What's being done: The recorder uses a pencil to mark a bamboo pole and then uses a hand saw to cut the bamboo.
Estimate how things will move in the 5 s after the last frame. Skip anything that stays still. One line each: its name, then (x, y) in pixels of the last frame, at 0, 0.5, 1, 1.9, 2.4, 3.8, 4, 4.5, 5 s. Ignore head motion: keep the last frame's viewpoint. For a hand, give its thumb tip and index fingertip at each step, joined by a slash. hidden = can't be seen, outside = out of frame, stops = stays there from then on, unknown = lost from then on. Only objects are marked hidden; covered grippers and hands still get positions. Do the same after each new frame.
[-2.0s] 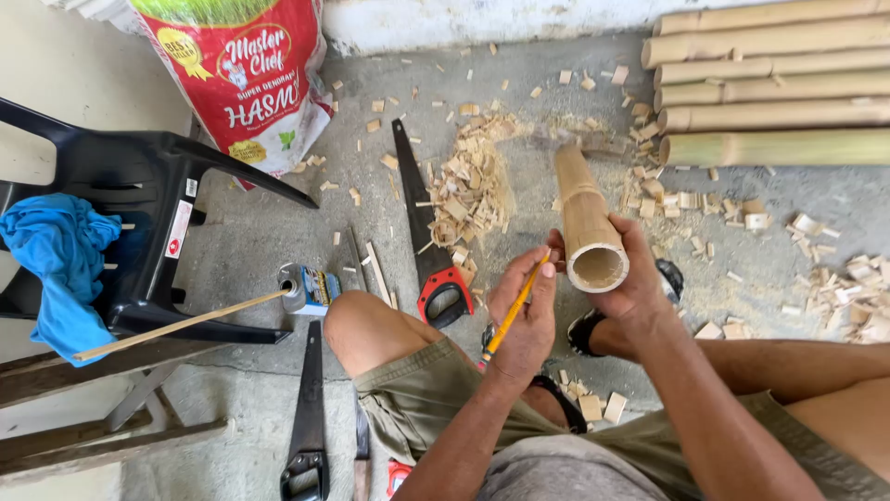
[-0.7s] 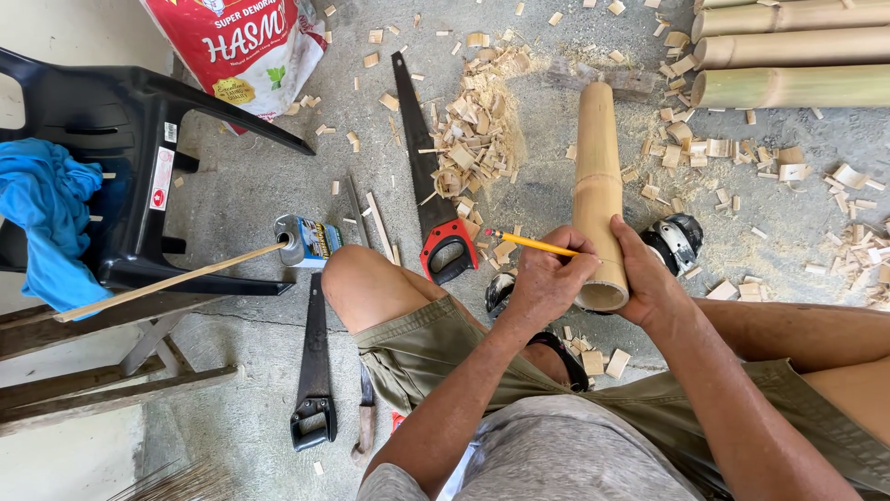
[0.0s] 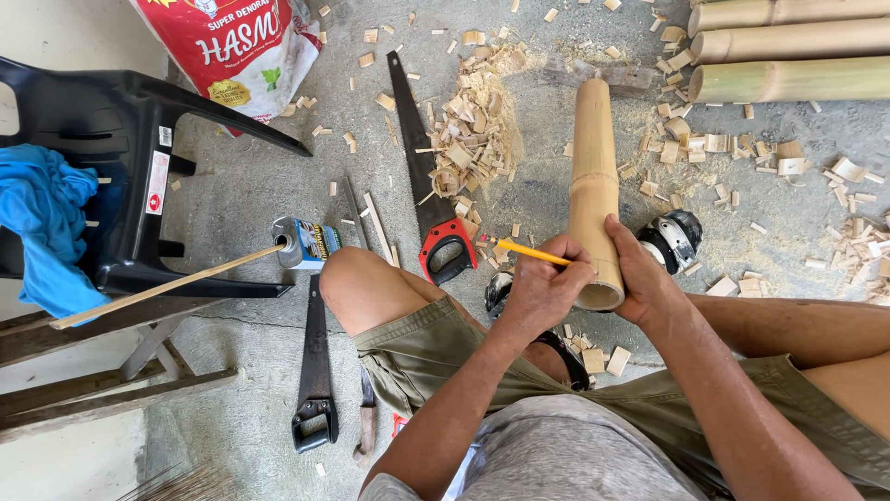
yellow pencil: (537, 253) (537, 247) (541, 245) (557, 257) (508, 255) (517, 234) (501, 249) (524, 235) (497, 248)
left hand: (588, 270)/(586, 272) (588, 258)/(586, 262) (597, 262)/(594, 260) (605, 280)/(601, 277) (560, 256)/(561, 253) (575, 239)/(576, 241) (561, 260)/(560, 260) (577, 238)/(577, 242) (544, 243)/(550, 240)
right hand: (612, 218)/(582, 233) (612, 221)/(582, 233) (611, 220)/(581, 236) (611, 219)/(580, 234) (615, 215)/(587, 231) (620, 201)/(590, 210) (623, 204)/(594, 210) (620, 205)/(583, 222) (608, 213)/(590, 235)

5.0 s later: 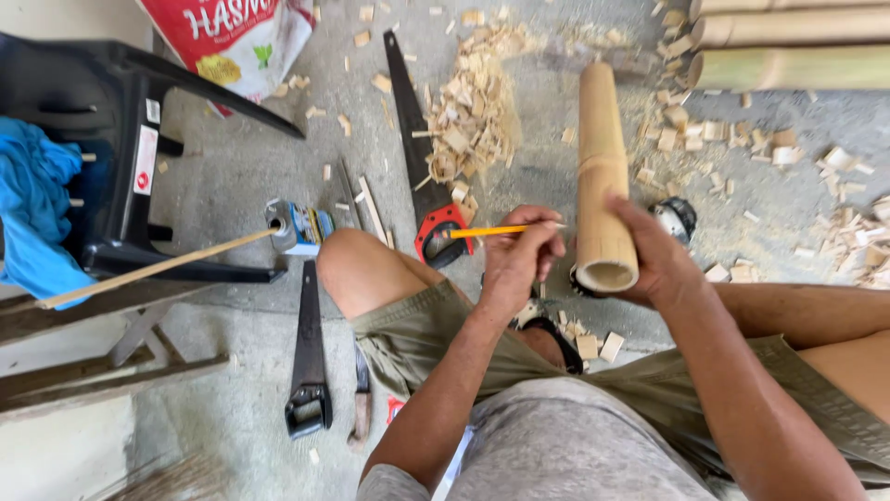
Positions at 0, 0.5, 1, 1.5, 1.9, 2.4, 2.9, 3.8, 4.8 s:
bamboo pole being worked: (602, 174) (538, 84) (597, 198) (589, 192) stops
yellow pencil: (501, 230) (481, 104) (548, 216) (511, 269) (523, 255) (528, 253) (532, 252) (543, 244) (504, 268)
left hand: (549, 225)/(555, 222) (549, 89)/(533, 74) (559, 196)/(569, 151) (557, 258)/(562, 251) (577, 257)/(577, 259) (576, 257)/(578, 258) (581, 258)/(581, 263) (594, 259)/(590, 260) (560, 270)/(562, 270)
right hand: (613, 195)/(593, 219) (590, 232)/(623, 173) (604, 177)/(575, 202) (603, 203)/(573, 224) (609, 212)/(585, 227) (609, 214)/(584, 230) (611, 214)/(585, 229) (600, 221)/(579, 232) (603, 224)/(585, 232)

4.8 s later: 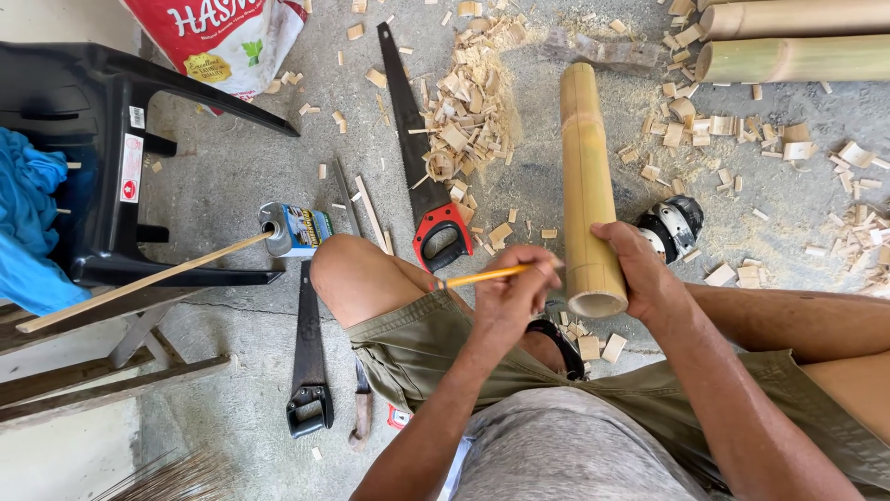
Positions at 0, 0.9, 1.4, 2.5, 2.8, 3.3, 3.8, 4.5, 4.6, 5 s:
yellow pencil: (498, 273) (532, 282) (532, 277) (526, 238) (530, 235) (529, 233) (528, 231) (510, 248) (511, 240) (537, 228)
left hand: (555, 275)/(557, 274) (560, 268)/(569, 267) (559, 250)/(568, 254) (573, 236)/(570, 235) (580, 233)/(574, 235) (576, 232)/(572, 235) (575, 230)/(575, 232) (567, 259)/(567, 261) (562, 244)/(563, 247) (587, 240)/(586, 241)
right hand: (599, 226)/(582, 233) (583, 219)/(596, 224) (587, 214)/(590, 212) (601, 191)/(573, 209) (600, 192)/(569, 210) (602, 192)/(571, 210) (602, 194)/(574, 209) stops

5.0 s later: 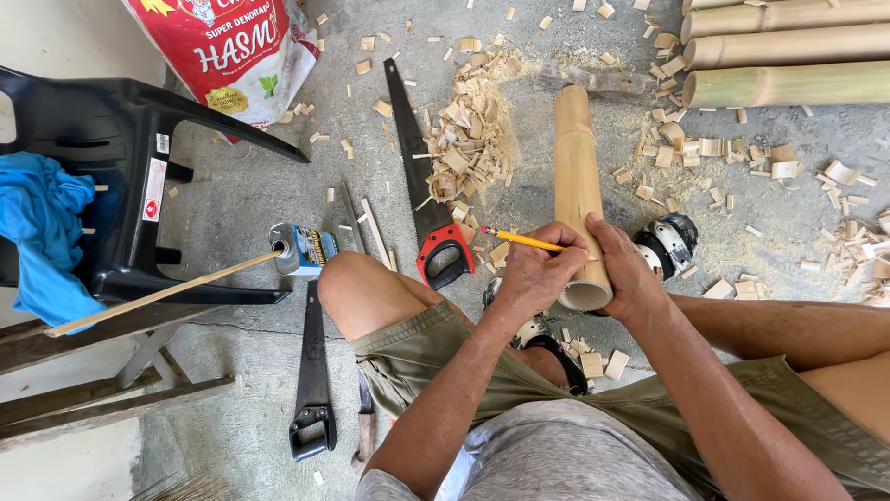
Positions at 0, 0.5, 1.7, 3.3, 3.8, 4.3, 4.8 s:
bamboo pole being worked: (577, 195) (576, 193) (562, 198) hidden hidden hidden (611, 158)
yellow pencil: (535, 244) (534, 254) (506, 255) (427, 353) hidden hidden hidden
weathered wooden block: (595, 79) (595, 79) (595, 79) (595, 79) (595, 79) (595, 79) (542, 154)
left hand: (582, 255)/(581, 255) (581, 266)/(582, 268) (557, 255)/(553, 256) (431, 369)/(432, 379) (322, 251)/(321, 254) (475, 223)/(463, 196) (486, 168)/(484, 155)

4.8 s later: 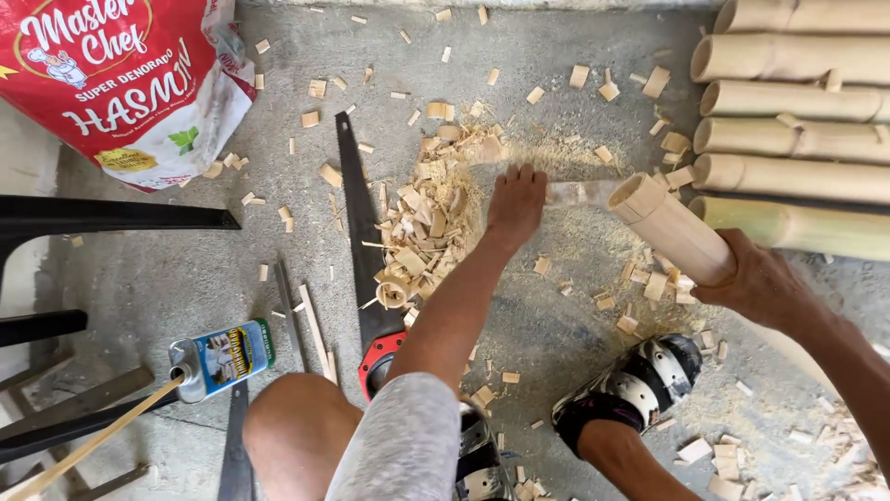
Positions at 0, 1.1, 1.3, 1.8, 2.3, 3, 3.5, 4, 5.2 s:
bamboo pole being worked: (688, 239) (805, 232) (812, 235) (771, 201) (771, 201) (795, 181) (816, 168) (822, 149) (819, 150)
red-handled hand saw: (370, 271) (370, 271) (370, 271) (523, 163) (560, 93) (665, 128) (652, 153) (655, 158) (667, 145)
weathered wooden block: (581, 193) (665, 209) (673, 181) stops
left hand: (536, 205)/(537, 191) (666, 242)/(639, 219) (611, 242)/(591, 227) (527, 257)/(512, 247) (542, 212)/(530, 213) (607, 238)/(594, 209) (603, 248)/(592, 218) (606, 251)/(594, 226) (599, 249)/(591, 233)
right hand: (692, 298)/(719, 245) (704, 243)/(723, 188) (720, 245)/(743, 197) (783, 210)/(844, 181) (765, 165)/(804, 143) (691, 195)/(710, 165) (702, 183)/(715, 159) (683, 139)/(703, 152) (685, 140)/(704, 153)

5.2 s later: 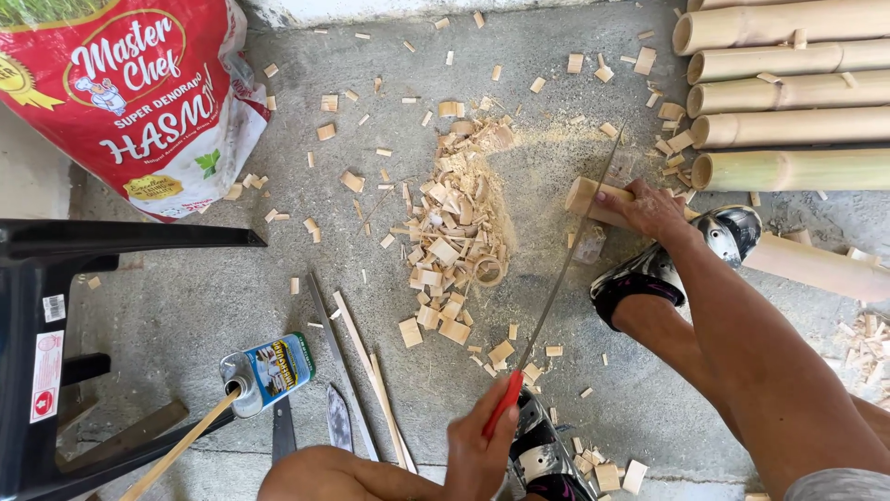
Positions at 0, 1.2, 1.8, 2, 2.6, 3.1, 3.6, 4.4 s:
red-handled hand saw: (559, 278) (585, 223) (590, 217) (583, 216) (579, 234) (575, 241) (574, 240) (582, 225)
left hand: (512, 412)/(503, 380) (545, 340)/(539, 317) (553, 313)/(542, 292) (552, 324)/(542, 301) (541, 349)/(534, 322) (537, 358)/(528, 332) (535, 358)/(527, 330) (538, 341)/(532, 319)
right hand: (597, 198)/(626, 195) (598, 199)/(627, 195) (596, 206)/(623, 201) (613, 237)/(629, 198) (622, 229)/(630, 205) stops

